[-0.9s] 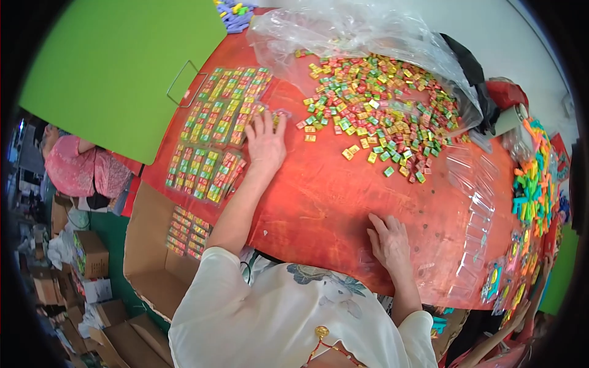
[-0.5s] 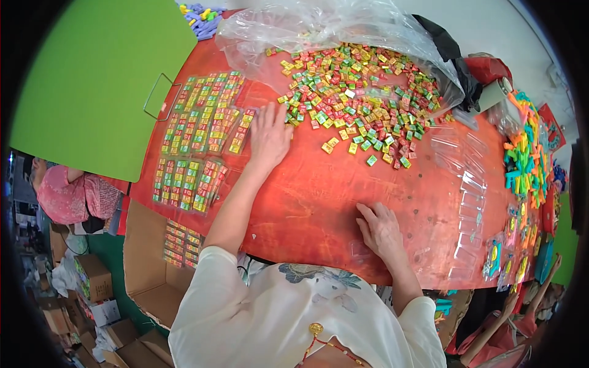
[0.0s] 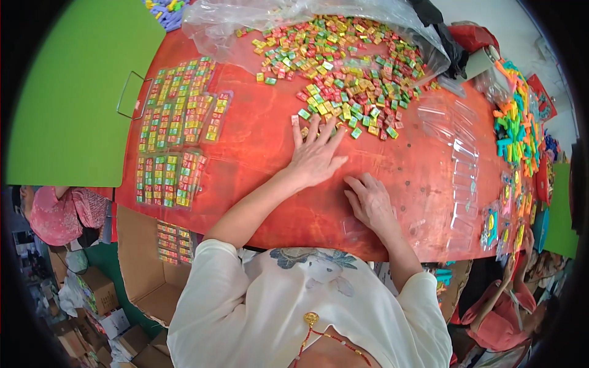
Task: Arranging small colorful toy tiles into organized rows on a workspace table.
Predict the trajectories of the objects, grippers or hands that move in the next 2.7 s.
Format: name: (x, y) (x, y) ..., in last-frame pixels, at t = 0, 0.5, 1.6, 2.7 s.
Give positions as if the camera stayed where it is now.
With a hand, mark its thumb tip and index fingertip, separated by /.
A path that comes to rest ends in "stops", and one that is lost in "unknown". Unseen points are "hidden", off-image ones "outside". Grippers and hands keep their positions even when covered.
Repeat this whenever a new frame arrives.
yellow toy tile: hidden (310, 144) (313, 173) (308, 174)
green toy tile: hidden (345, 158) (346, 161) (331, 176)
red toy tile: (294, 120) (296, 119) (289, 150) hidden
left hand: (343, 159)/(341, 129) (299, 147)/(308, 131) (287, 155)/(289, 141) (307, 182)/(308, 165)
right hand: (349, 193)/(348, 179) (337, 174)/(339, 163) (358, 177)/(360, 169) (335, 183)/(337, 173)

